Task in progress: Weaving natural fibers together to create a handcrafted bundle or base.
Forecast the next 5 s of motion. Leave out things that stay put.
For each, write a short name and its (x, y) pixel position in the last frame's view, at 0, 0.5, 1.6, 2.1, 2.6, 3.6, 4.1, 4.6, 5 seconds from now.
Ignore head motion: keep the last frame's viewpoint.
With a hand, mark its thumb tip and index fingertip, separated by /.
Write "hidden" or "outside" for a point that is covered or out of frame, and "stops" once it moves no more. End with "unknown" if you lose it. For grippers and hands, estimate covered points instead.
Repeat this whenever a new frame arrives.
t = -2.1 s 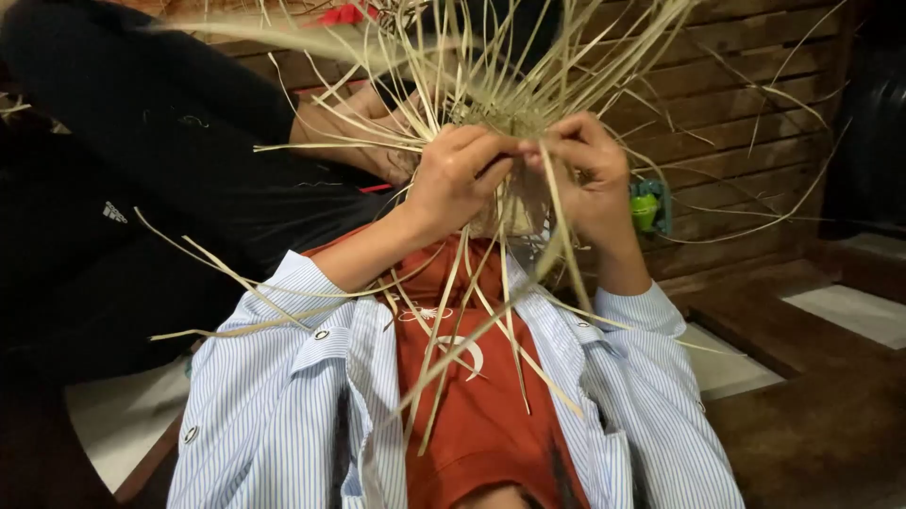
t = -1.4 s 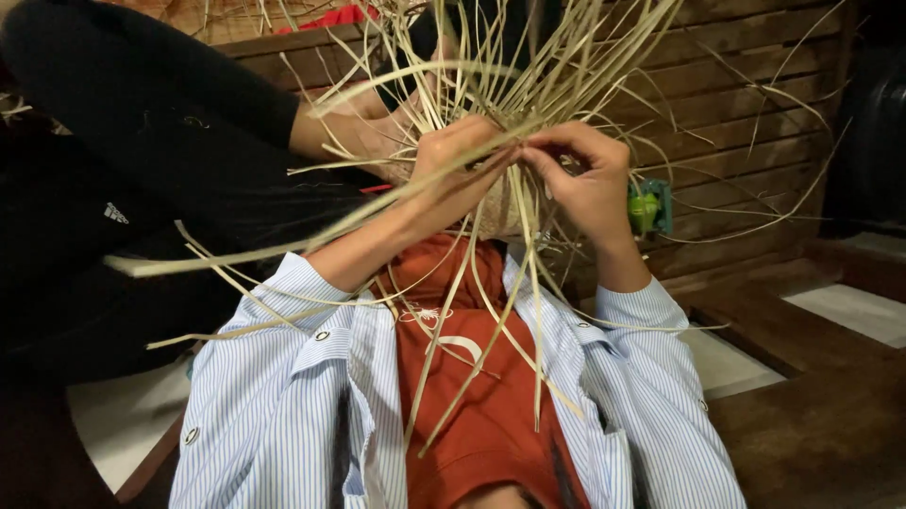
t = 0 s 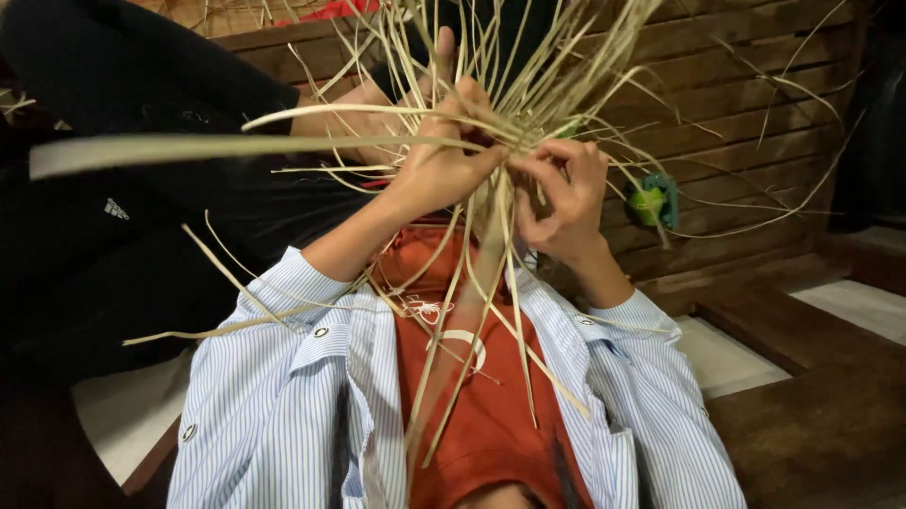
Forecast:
partly woven straw basket with loose strands: (510, 158) (514, 162) (508, 159) (508, 158) (514, 156) outside (483, 106) (488, 126) (512, 115)
left hand: (499, 150)/(492, 114) (519, 161)/(507, 129) (507, 144)/(482, 126) (505, 153)/(489, 128) (506, 157)/(505, 130) outside (497, 115)/(492, 44) (487, 120)/(486, 46) (509, 102)/(493, 82)
right hand: (517, 186)/(514, 157) (533, 150)/(535, 152) (516, 188)/(553, 145) (516, 179)/(520, 153) (525, 167)/(532, 161) (493, 398)/(456, 361) unknown

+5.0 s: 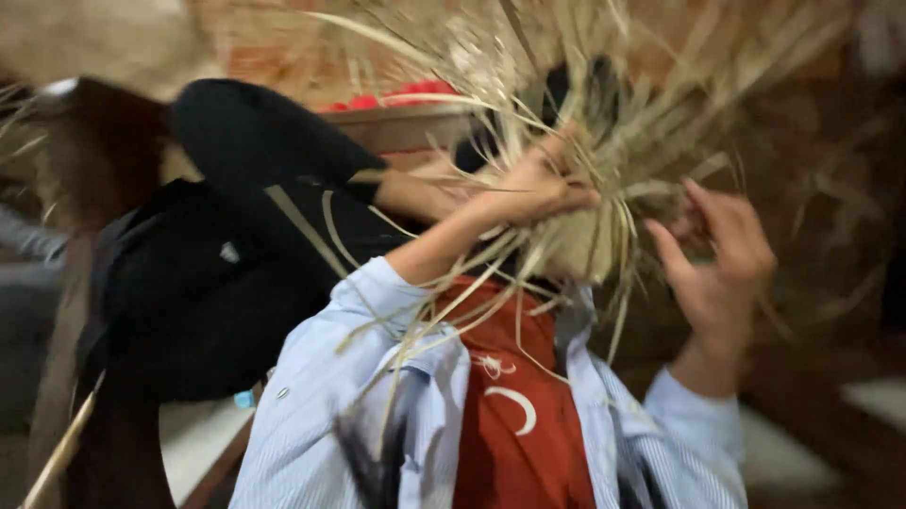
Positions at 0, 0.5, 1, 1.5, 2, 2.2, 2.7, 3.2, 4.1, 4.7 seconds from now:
partly woven straw basket with loose strands: (592, 209) (628, 228) (621, 234) (618, 234) (620, 236) (618, 232) (619, 234) (606, 223) (602, 229) (610, 228)
left hand: (591, 198)/(578, 180) (619, 237)/(629, 178) (618, 222)/(620, 214) (612, 232)/(620, 222) (617, 222)/(620, 206) (613, 225)/(624, 200) (610, 215)/(607, 211) (602, 209)/(605, 204) (603, 216)/(598, 191) (608, 218)/(613, 190)
right hand: (655, 230)/(687, 185) (653, 188)/(662, 187) (638, 231)/(638, 226) (628, 234)/(634, 220) (629, 229)/(650, 237) (628, 230)/(625, 205) (630, 210)/(629, 190) (612, 223)/(613, 219) (605, 232)/(613, 222) (609, 240)/(647, 245)

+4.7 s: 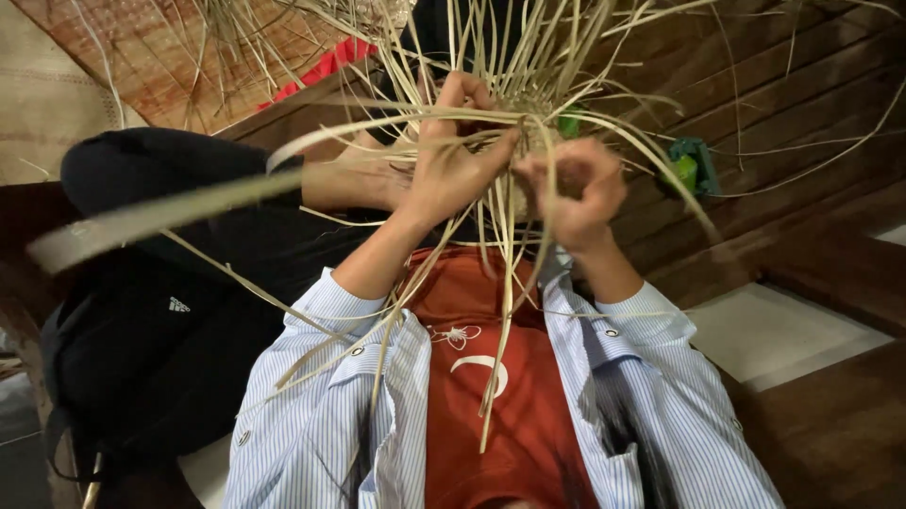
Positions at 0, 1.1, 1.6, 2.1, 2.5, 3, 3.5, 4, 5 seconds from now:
partly woven straw basket with loose strands: (515, 148) (512, 149) (510, 150) (510, 149) (505, 146) (499, 174) (499, 164) (500, 160) (498, 150)
left hand: (511, 138)/(495, 107) (498, 148)/(487, 111) (503, 136)/(484, 108) (499, 134)/(484, 102) (489, 127)/(475, 92) (498, 164)/(485, 118) (506, 156)/(486, 109) (498, 140)/(482, 106) (504, 128)/(497, 125)
right hand: (524, 160)/(560, 152) (535, 143)/(530, 130) (540, 115)/(522, 71) (509, 159)/(512, 161) (564, 262)/(548, 209) (526, 156)/(514, 131) (517, 154)/(513, 129) (514, 151)/(514, 129) (507, 131)/(506, 116)

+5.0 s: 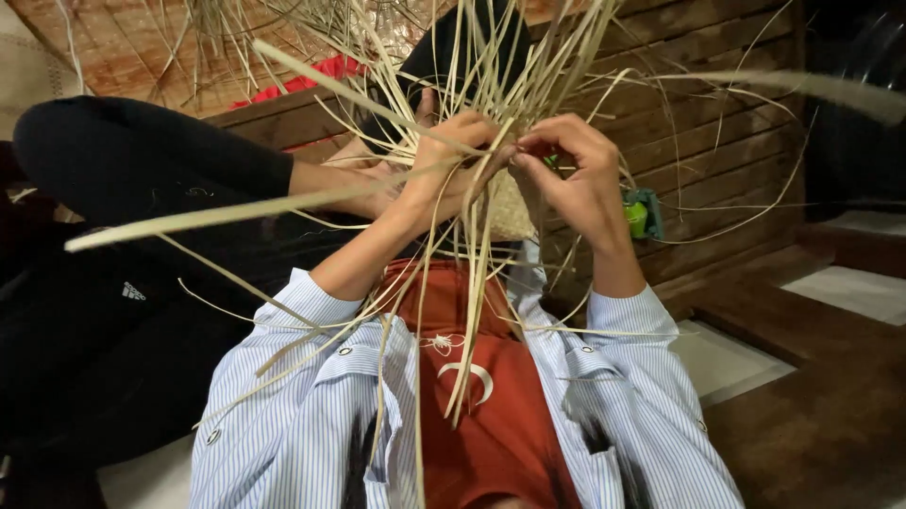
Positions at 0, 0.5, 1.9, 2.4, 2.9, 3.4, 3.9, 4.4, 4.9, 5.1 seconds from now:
left hand: (515, 153)/(507, 150) (500, 147)/(499, 139) (495, 147)/(485, 149) (486, 155)/(474, 137) (494, 162)/(485, 134) (524, 157)/(501, 135) (507, 160)/(487, 140) (504, 172)/(496, 132) (506, 167)/(476, 119) (505, 169)/(495, 135)
right hand: (517, 156)/(520, 142) (516, 152)/(523, 149) (506, 170)/(503, 173) (500, 195)/(509, 159) (499, 178)/(501, 172) (518, 161)/(525, 132) (501, 198)/(503, 190) (517, 214)/(521, 184) (492, 234)/(504, 165) (504, 198)/(518, 183)

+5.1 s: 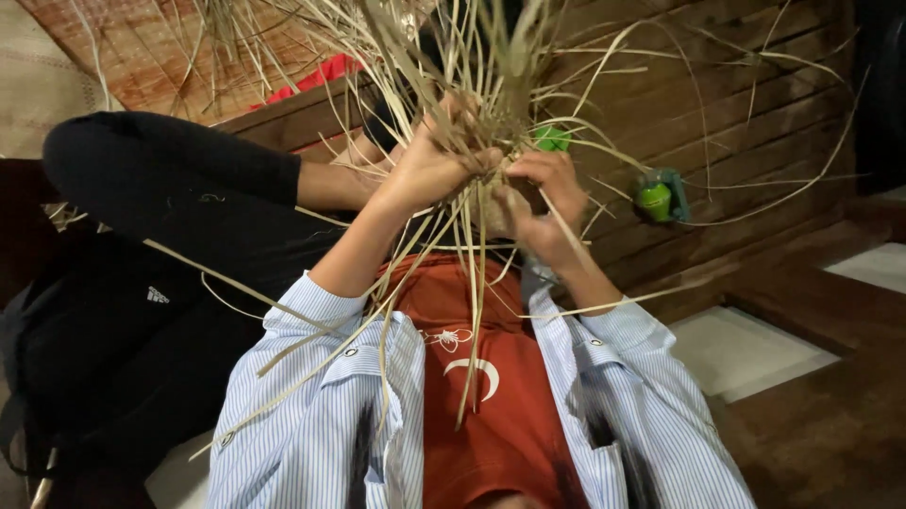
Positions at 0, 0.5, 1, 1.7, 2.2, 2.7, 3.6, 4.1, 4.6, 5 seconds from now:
partly woven straw basket with loose strands: (493, 170) (509, 170) (506, 169) (505, 164) (496, 175) (475, 175) (487, 181) (489, 161) (510, 160) (506, 162)
left hand: (497, 157)/(484, 122) (496, 164)/(502, 131) (495, 149)/(493, 118) (496, 157)/(483, 121) (510, 148)/(506, 63) (497, 150)/(494, 60) (489, 167)/(485, 57) (479, 149)/(482, 57) (490, 143)/(492, 60) (492, 141)/(478, 99)
right hand: (497, 188)/(509, 172) (519, 137)/(525, 134) (510, 155)/(514, 156) (509, 137)/(511, 139) (525, 150)/(538, 149) (500, 151)/(500, 137) (431, 295)/(406, 271) (531, 164)/(519, 147) (528, 167)/(526, 142) (521, 149)/(530, 120)

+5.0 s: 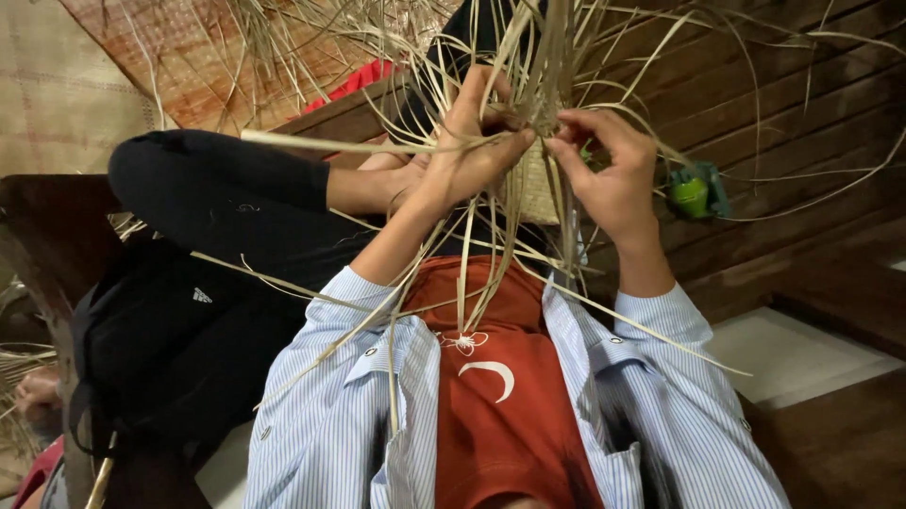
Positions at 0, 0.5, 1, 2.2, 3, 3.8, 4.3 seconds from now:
left hand: (521, 138)/(507, 97) (537, 136)/(533, 129) (532, 137)/(534, 124) (531, 130)/(532, 115) (517, 132)/(515, 127) (540, 140)/(534, 120) (529, 126)/(534, 142)
right hand: (551, 145)/(559, 115) (545, 143)/(542, 131) (534, 133)/(535, 117) (541, 124)/(544, 116) (544, 108)/(547, 94) (546, 125)/(544, 118) (537, 102)/(552, 112)

